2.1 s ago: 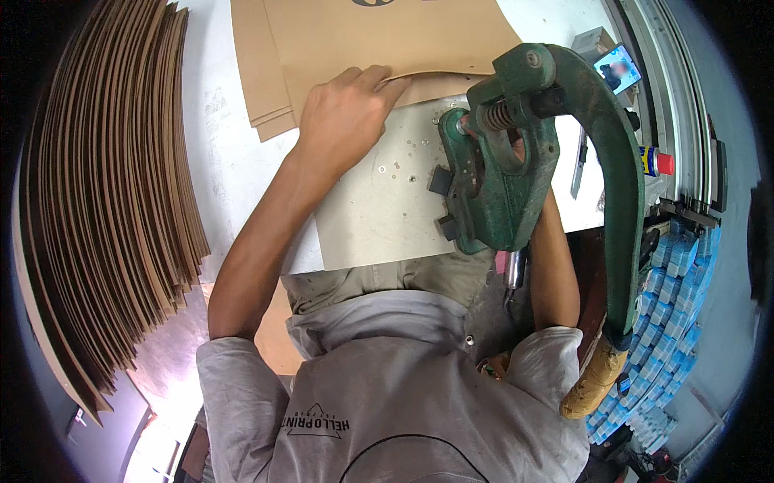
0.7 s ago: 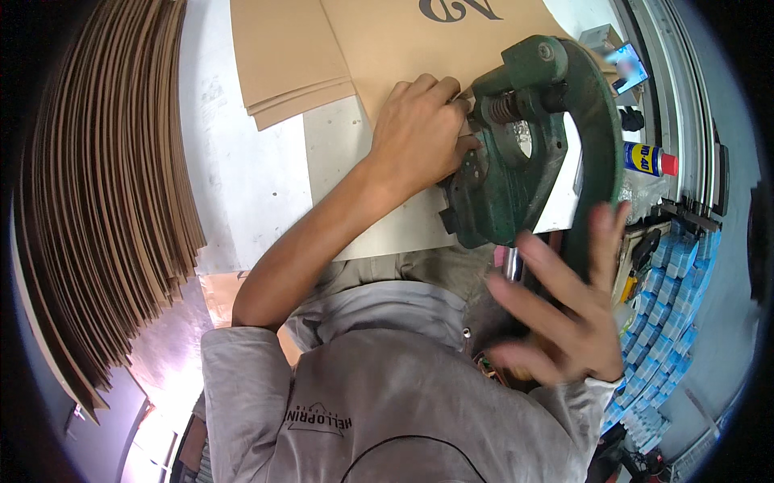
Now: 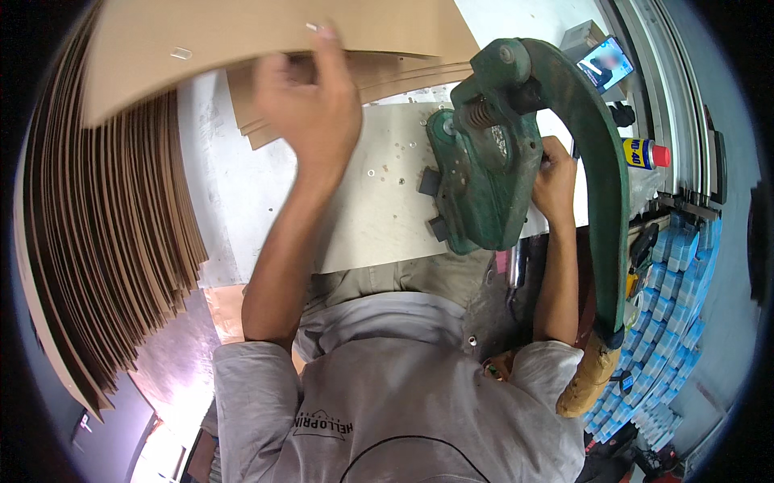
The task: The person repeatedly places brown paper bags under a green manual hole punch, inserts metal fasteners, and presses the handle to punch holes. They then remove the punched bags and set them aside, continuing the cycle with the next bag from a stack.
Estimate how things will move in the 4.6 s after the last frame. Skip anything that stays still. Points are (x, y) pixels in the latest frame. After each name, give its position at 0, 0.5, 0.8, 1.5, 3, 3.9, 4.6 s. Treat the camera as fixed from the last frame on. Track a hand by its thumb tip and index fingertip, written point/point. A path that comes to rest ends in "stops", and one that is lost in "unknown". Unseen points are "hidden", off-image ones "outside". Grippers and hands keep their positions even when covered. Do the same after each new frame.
brown paper bag with logo: (242, 24) (328, 32) (329, 34) (330, 39) (329, 35) (363, 59) (358, 65)
green press lever with taped grip: (607, 187) (607, 187) (607, 187) (607, 187) (607, 187) (607, 187) (591, 197)
left hand: (320, 25)/(318, 30) (367, 103)/(352, 78) (355, 101)/(360, 84) (354, 104)/(385, 86) (363, 94)/(393, 71) (456, 136)/(450, 120) (454, 134)/(448, 115)
right hand: (521, 154)/(529, 146) (517, 156)/(532, 138) (505, 142)/(515, 112) (486, 131)/(485, 115) (491, 123)/(486, 123) (504, 121)/(496, 122) (463, 335)/(483, 248)

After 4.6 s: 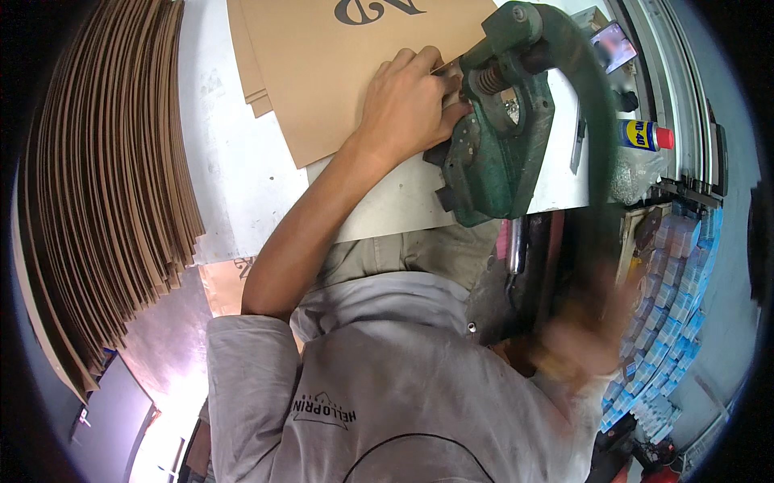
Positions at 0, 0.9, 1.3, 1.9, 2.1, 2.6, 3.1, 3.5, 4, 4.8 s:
brown paper bag with logo: (363, 36) (348, 8) (350, 7) (366, 7) (373, 5) (428, 7) (419, 15) (425, 17) (423, 19) hidden
green press lever with taped grip: (601, 157) (626, 144) (626, 144) (626, 144) (626, 144) (626, 144) (626, 144) (626, 144) (572, 130) (621, 146)
left hand: (459, 105)/(452, 86) (337, 76)/(367, 44) (305, 80)/(352, 50) (327, 77)/(362, 54) (346, 75)/(376, 52) (447, 97)/(449, 72) (454, 110)/(449, 86) (463, 111)/(455, 98) (459, 111)/(454, 93) (83, 403)/(60, 378)
right hand: (476, 302)/(496, 207) (497, 119)/(498, 101) (487, 114)/(497, 84) (480, 109)/(482, 91) (490, 102)/(490, 89) (500, 89)/(494, 83) (506, 100)/(496, 100) (506, 101)/(499, 100) (473, 304)/(471, 232) (520, 126)/(520, 122)

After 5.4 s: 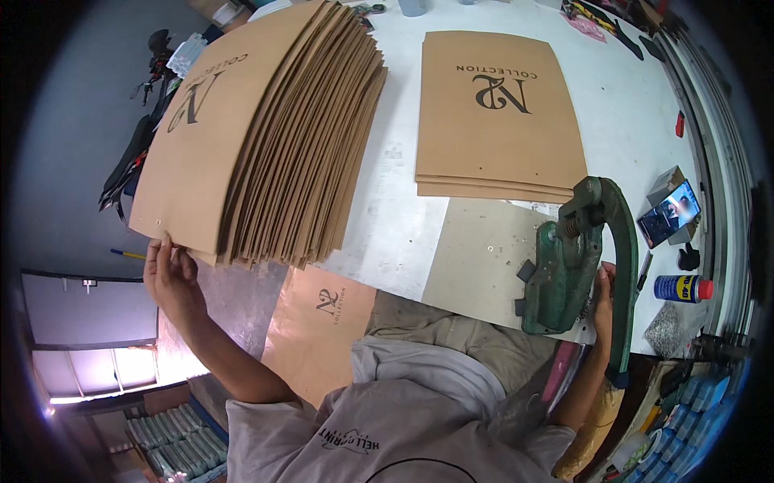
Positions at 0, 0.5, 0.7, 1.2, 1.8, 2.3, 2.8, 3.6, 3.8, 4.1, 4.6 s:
brown paper bag with logo: (212, 121) (245, 138) stops
brown paper bag with logo: (496, 103) (496, 103) (496, 103) (507, 128) (516, 160) (518, 167) (519, 149) (521, 144) (525, 147) (540, 152) (560, 160)
green press lever with taped grip: (626, 272) (626, 272) (626, 272) (626, 272) (626, 272) (611, 275) (636, 282) stops
left hand: (165, 239)/(167, 237) (256, 275)/(235, 270) (488, 195)/(482, 181) (515, 196)/(531, 190) (554, 248)/(553, 230) (556, 243)/(554, 230) (551, 232)/(556, 219) (486, 198)/(527, 188) (493, 197)/(527, 188) (515, 204)/(537, 198) (555, 248)/(558, 232)
right hand: (602, 271)/(601, 265) (574, 249)/(579, 239) (558, 245)/(565, 235) (574, 235)/(578, 229) (581, 245)/(582, 241) (623, 405)/(658, 343) (623, 286)/(625, 275) (573, 247)/(577, 234) (569, 249)/(571, 238) (585, 243)/(583, 238) (594, 256)/(595, 253)

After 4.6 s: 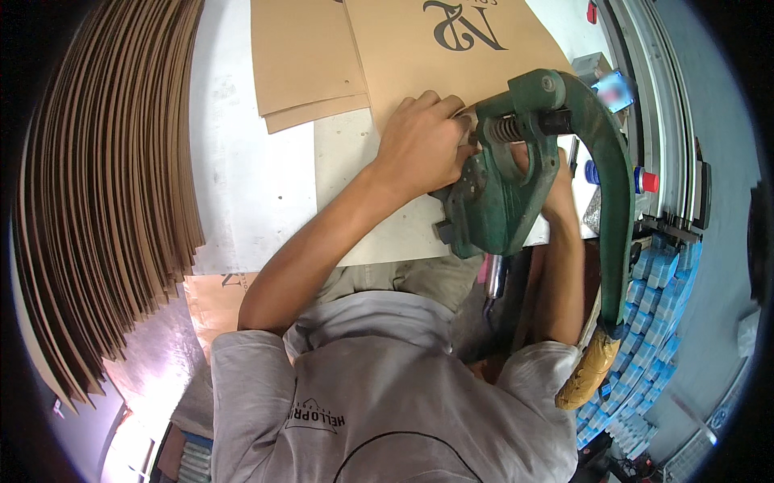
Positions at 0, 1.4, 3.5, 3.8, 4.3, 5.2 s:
brown paper bag with logo: (453, 42) (369, 20) (383, 28) (380, 25) (433, 41) (460, 48)
left hand: (467, 150)/(467, 129) (400, 112)/(388, 114) (394, 128)/(412, 105) (345, 104)/(381, 75) (416, 115)/(446, 99) (457, 141)/(459, 124)
right hand: (516, 150)/(513, 145) (486, 150)/(491, 130) (524, 185)/(525, 174) (498, 156)/(499, 139) (505, 119)/(492, 107) (546, 406)/(540, 314)

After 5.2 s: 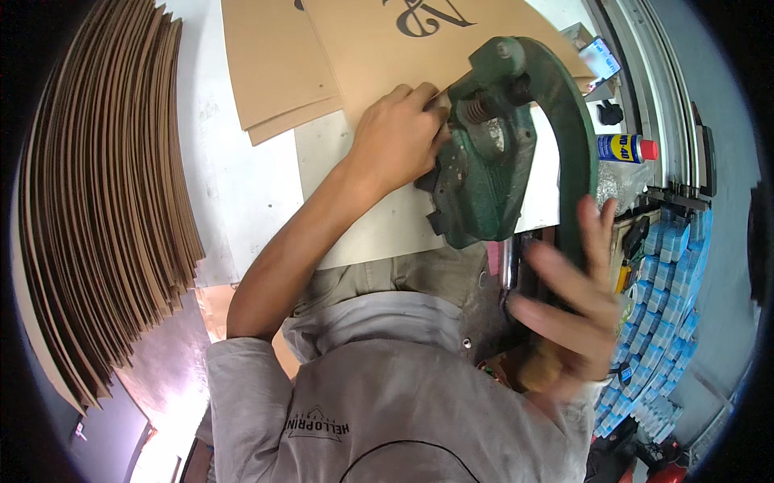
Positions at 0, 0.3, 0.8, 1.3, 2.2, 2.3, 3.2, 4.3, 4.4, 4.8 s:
brown paper bag with logo: (429, 36) outside hidden hidden hidden hidden hidden hidden hidden hidden
brown paper bag with logo: (278, 51) (278, 51) (278, 51) (278, 51) (352, 42) (357, 45) (352, 37) (367, 36) (370, 35) (387, 35)
green press lever with taped grip: (578, 175) (599, 174) stops
left hand: (439, 130)/(440, 113) (249, 32)/(253, 23) unknown
right hand: (541, 401)/(525, 299) (546, 178)/(544, 159) (515, 161)/(517, 162) (476, 132)/(478, 118) (486, 127)/(477, 118) (490, 134)/(484, 128) (535, 184)/(534, 177) (473, 143)/(471, 128) (475, 143)/(473, 128) (477, 108)/(469, 99)

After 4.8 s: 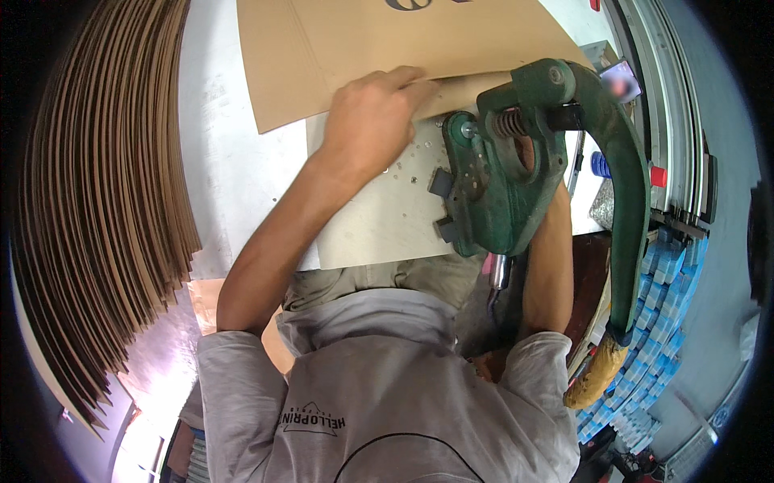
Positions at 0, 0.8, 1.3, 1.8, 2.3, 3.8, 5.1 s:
brown paper bag with logo: (423, 30) (454, 42) outside (374, 13) (389, 23) (373, 23) (451, 43)
green press lever with taped grip: (630, 203) (591, 189) (624, 209) stops
left hand: (401, 102)/(433, 85) (468, 144)/(467, 118) (332, 12)/(330, 11) (410, 123)/(392, 99) (403, 103)/(444, 84) (342, 116)/(356, 84) (472, 148)/(468, 119)
right hand: (502, 117)/(495, 106) (490, 383)/(507, 271) (535, 167)/(536, 157) (479, 139)/(481, 115) (510, 113)/(492, 104) (525, 174)/(528, 166) (513, 143)/(509, 137)

